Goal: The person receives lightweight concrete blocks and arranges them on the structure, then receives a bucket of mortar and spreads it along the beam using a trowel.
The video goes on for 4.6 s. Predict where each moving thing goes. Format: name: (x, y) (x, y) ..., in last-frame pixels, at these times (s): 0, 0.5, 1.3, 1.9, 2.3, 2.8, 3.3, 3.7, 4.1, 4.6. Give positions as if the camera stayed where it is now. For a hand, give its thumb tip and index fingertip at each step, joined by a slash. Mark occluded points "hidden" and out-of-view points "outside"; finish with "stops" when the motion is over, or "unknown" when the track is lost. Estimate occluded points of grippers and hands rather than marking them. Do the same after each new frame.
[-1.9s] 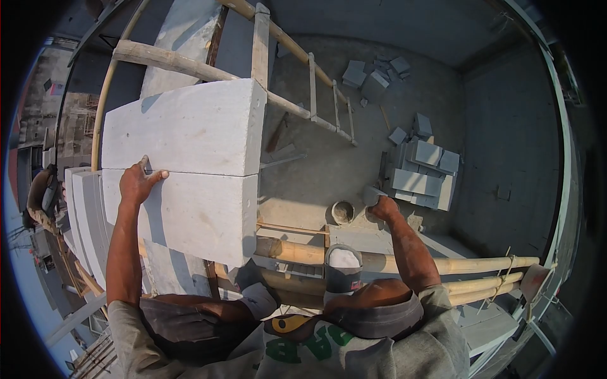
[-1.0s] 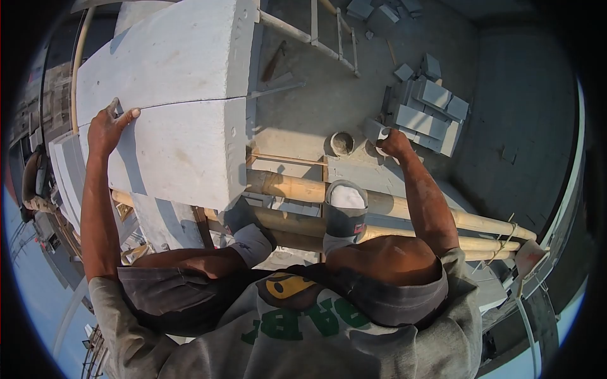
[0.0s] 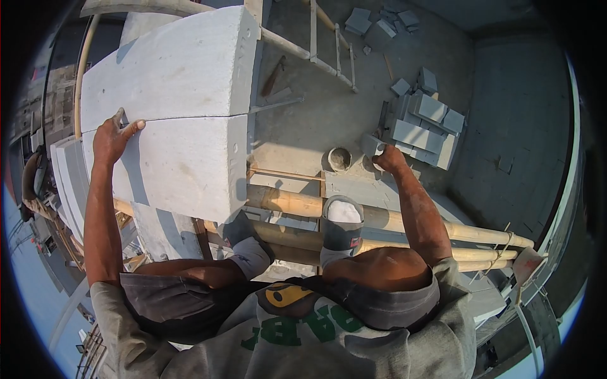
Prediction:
right hand: (373, 159)/(383, 153) (371, 160)/(382, 153) (372, 160)/(382, 151) (373, 160)/(381, 150) (371, 158)/(380, 148) (373, 161)/(381, 153) (372, 159)/(381, 151) (373, 159)/(380, 153) (374, 161)/(382, 153) (389, 174)/(394, 168)

